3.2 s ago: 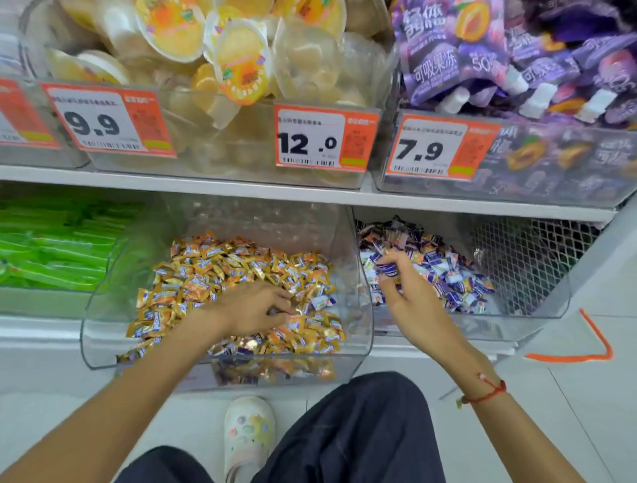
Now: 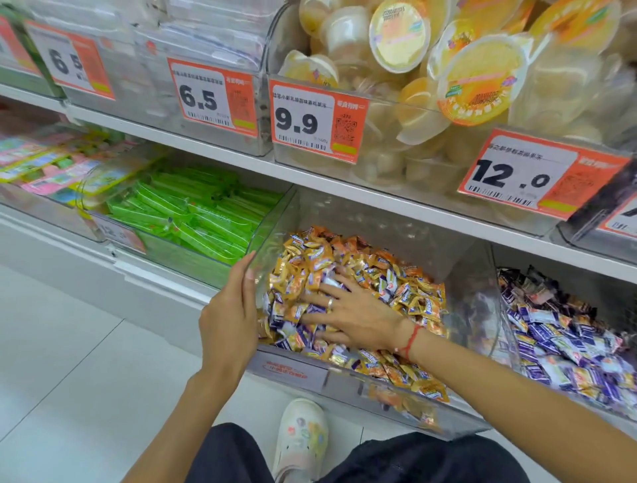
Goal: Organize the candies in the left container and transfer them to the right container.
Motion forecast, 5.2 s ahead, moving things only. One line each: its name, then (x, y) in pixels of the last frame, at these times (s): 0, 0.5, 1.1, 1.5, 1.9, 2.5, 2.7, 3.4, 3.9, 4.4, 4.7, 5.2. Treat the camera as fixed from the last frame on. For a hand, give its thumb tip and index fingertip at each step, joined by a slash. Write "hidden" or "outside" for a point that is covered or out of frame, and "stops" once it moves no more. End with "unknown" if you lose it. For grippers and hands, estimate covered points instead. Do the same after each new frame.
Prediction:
bunch of purple wrapped candies: hidden hidden (381, 292) (387, 304) (356, 294) (378, 307) (365, 308) (601, 315) hidden hidden hidden hidden
bunch of purple wrapped candies: hidden hidden hidden hidden hidden hidden hidden hidden hidden hidden (415, 290) (401, 315)
left hand: (249, 272)/(254, 250) (253, 272)/(246, 242) (381, 297)/(386, 278) (397, 307)/(391, 286) (364, 295)/(355, 283) (386, 315)/(372, 290) (378, 314)/(363, 294) (605, 321)/(583, 303) (394, 289)/(408, 286) (356, 270)/(364, 243) (353, 273)/(352, 273) (359, 328)/(362, 300)
right hand: (319, 332)/(314, 320) (379, 298)/(358, 279) (400, 332)/(396, 305) (439, 292)/(441, 298) (405, 307)/(403, 293) (397, 335)/(388, 315) (395, 318)/(393, 305) (542, 338)/(556, 315) (504, 317)/(490, 304) (398, 294)/(399, 293) (412, 290)/(404, 286) (394, 321)/(392, 318)

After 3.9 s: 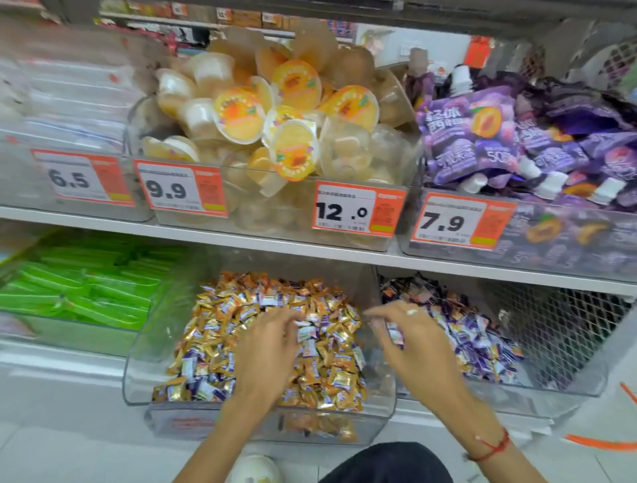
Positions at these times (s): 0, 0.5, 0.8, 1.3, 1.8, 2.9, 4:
bunch of purple wrapped candies: hidden hidden (318, 315) (314, 340) (308, 325) (268, 353) (439, 321)
bunch of purple wrapped candies: hidden hidden hidden (265, 358) (250, 336) (201, 349) (423, 314)
left hand: (292, 318)/(306, 313) (268, 307)/(272, 280) (259, 311)/(260, 311) (275, 362)/(277, 335) (263, 330)/(256, 335) (208, 344)/(208, 339) (425, 307)/(417, 298)
right hand: (375, 322)/(365, 314) (307, 321)/(309, 320) (316, 315)/(308, 313) (308, 348)/(307, 345) (304, 324)/(300, 314) (267, 366)/(264, 365) (430, 326)/(435, 302)

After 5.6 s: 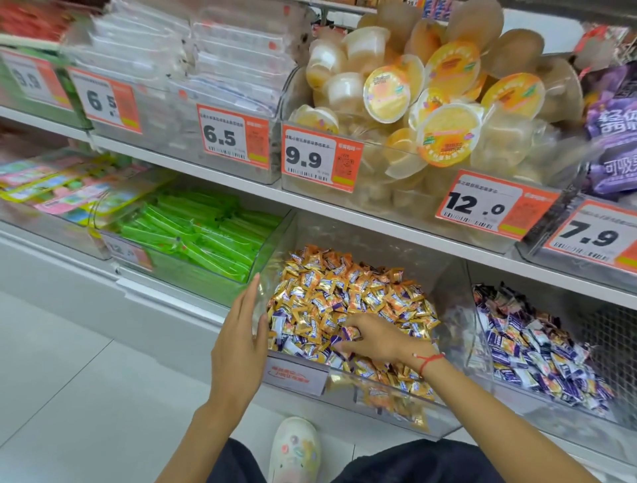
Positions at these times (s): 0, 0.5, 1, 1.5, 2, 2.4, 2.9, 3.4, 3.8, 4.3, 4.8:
bunch of purple wrapped candies: (347, 335) (325, 309) (384, 306) (501, 331) hidden hidden hidden hidden hidden hidden hidden
bunch of purple wrapped candies: hidden hidden hidden hidden hidden hidden hidden (377, 316) (378, 310) (350, 342) (345, 335)
left hand: (267, 313)/(259, 274) (266, 311)/(260, 275) (266, 316)/(260, 280) (260, 317)/(254, 280) (249, 308)/(255, 284) (247, 313)/(256, 288) (331, 305)/(343, 300) (361, 324)/(358, 312) (334, 304)/(331, 298) (337, 310)/(331, 305) (325, 316)/(320, 309)
right hand: (332, 343)/(345, 342) (340, 309)/(314, 289) (370, 303)/(371, 313) (488, 336)/(507, 314) (314, 327)/(303, 311) (310, 341)/(311, 326) (375, 319)/(368, 300) (370, 321)/(367, 298) (371, 321)/(362, 302) (344, 365)/(347, 342) (347, 341)/(326, 342)

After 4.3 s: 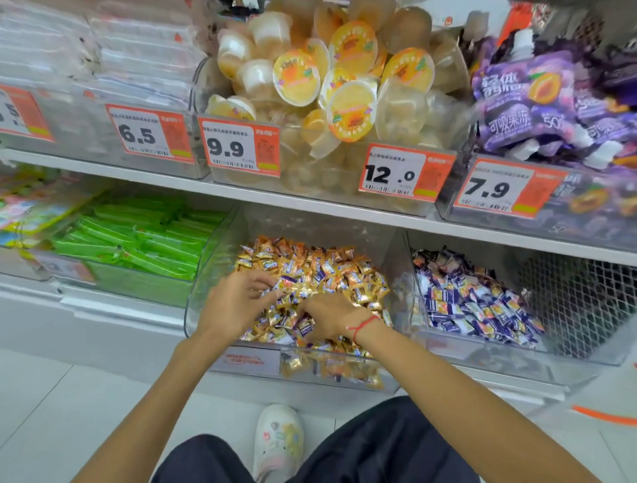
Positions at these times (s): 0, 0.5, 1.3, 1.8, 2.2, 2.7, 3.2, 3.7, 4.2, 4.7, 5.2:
bunch of purple wrapped candies: (306, 321) (298, 314) (447, 286) (497, 271) hidden hidden hidden hidden hidden hidden hidden
bunch of purple wrapped candies: hidden hidden hidden hidden hidden hidden hidden (340, 271) (297, 307) (430, 260) hidden
left hand: (283, 290)/(278, 287) (269, 297)/(263, 291) (368, 283)/(366, 277) (438, 275)/(436, 250) (287, 296)/(293, 278) (206, 291)/(207, 260) (205, 294)/(208, 261) (203, 293)/(207, 262) (201, 291)/(206, 262) (202, 296)/(206, 265) (201, 289)/(200, 261)
right hand: (301, 342)/(304, 321) (301, 320)/(281, 324) (426, 286)/(431, 277) (481, 261)/(489, 259) (425, 283)/(438, 259) (323, 261)/(315, 256) (328, 295)/(340, 291) (331, 272)/(330, 260) (280, 321)/(293, 310) (420, 258)/(428, 255) (395, 257)/(389, 244)

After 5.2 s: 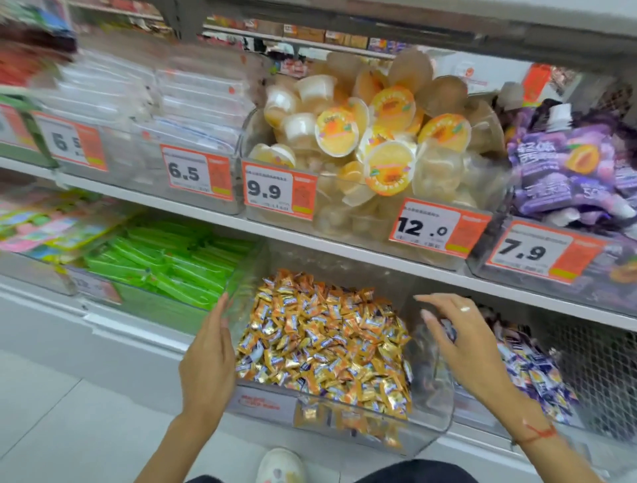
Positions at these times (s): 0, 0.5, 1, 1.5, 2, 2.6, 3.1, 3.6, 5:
purple wrapped candy: hidden hidden hidden hidden (310, 312) (249, 312) (231, 308) stops
bunch of purple wrapped candies: hidden hidden hidden hidden hidden (284, 345) (244, 373) (247, 376) (303, 344)
left hand: (225, 323)/(227, 294) (225, 320)/(232, 299) (228, 319)/(232, 297) (246, 317)/(243, 282) (308, 311)/(309, 307) (247, 314)/(249, 306) (222, 313)/(223, 302) (222, 313)/(227, 301) (227, 314)/(231, 302)
right hand: (424, 310)/(417, 295) (268, 384)/(255, 370) (329, 336)/(318, 314) (352, 326)/(337, 313) (317, 331)/(317, 306) (273, 348)/(277, 351) (231, 383)/(224, 378) (255, 381)/(248, 366) (289, 351)/(292, 355)

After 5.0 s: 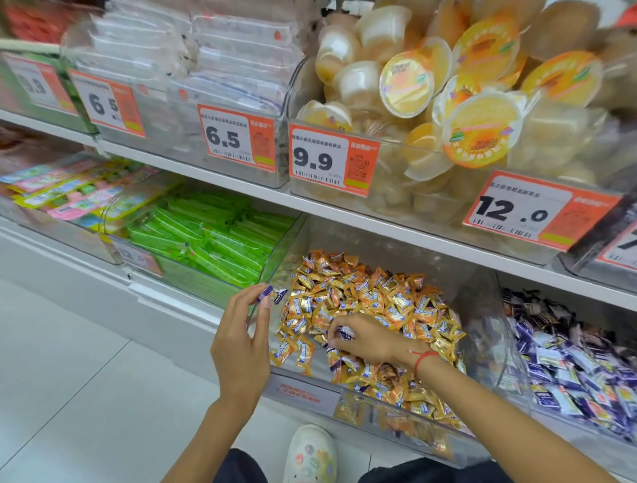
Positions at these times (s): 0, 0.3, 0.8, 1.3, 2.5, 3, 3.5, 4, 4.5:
purple wrapped candy: (273, 294) (313, 305) (430, 320) hidden hidden hidden hidden hidden hidden
bunch of purple wrapped candies: (343, 333) (373, 324) (455, 332) hidden hidden hidden hidden hidden hidden
purple wrapped candy: hidden hidden hidden hidden (322, 311) (309, 309) stops
purple wrapped candy: hidden hidden hidden hidden hidden (369, 316) (373, 321) (377, 326) (380, 331)
left hand: (265, 299)/(270, 286) (314, 311)/(318, 301) (429, 322)/(435, 312) (340, 335)/(353, 330) (320, 323)/(307, 312) (308, 321)/(294, 310) stops
right hand: (328, 339)/(331, 344) (366, 317)/(366, 320) (434, 321)/(425, 316) (513, 342)/(523, 321) (341, 351)/(323, 334) (360, 319)/(357, 315) (337, 332)/(357, 321) (379, 405)/(379, 388) (358, 340)/(368, 339)

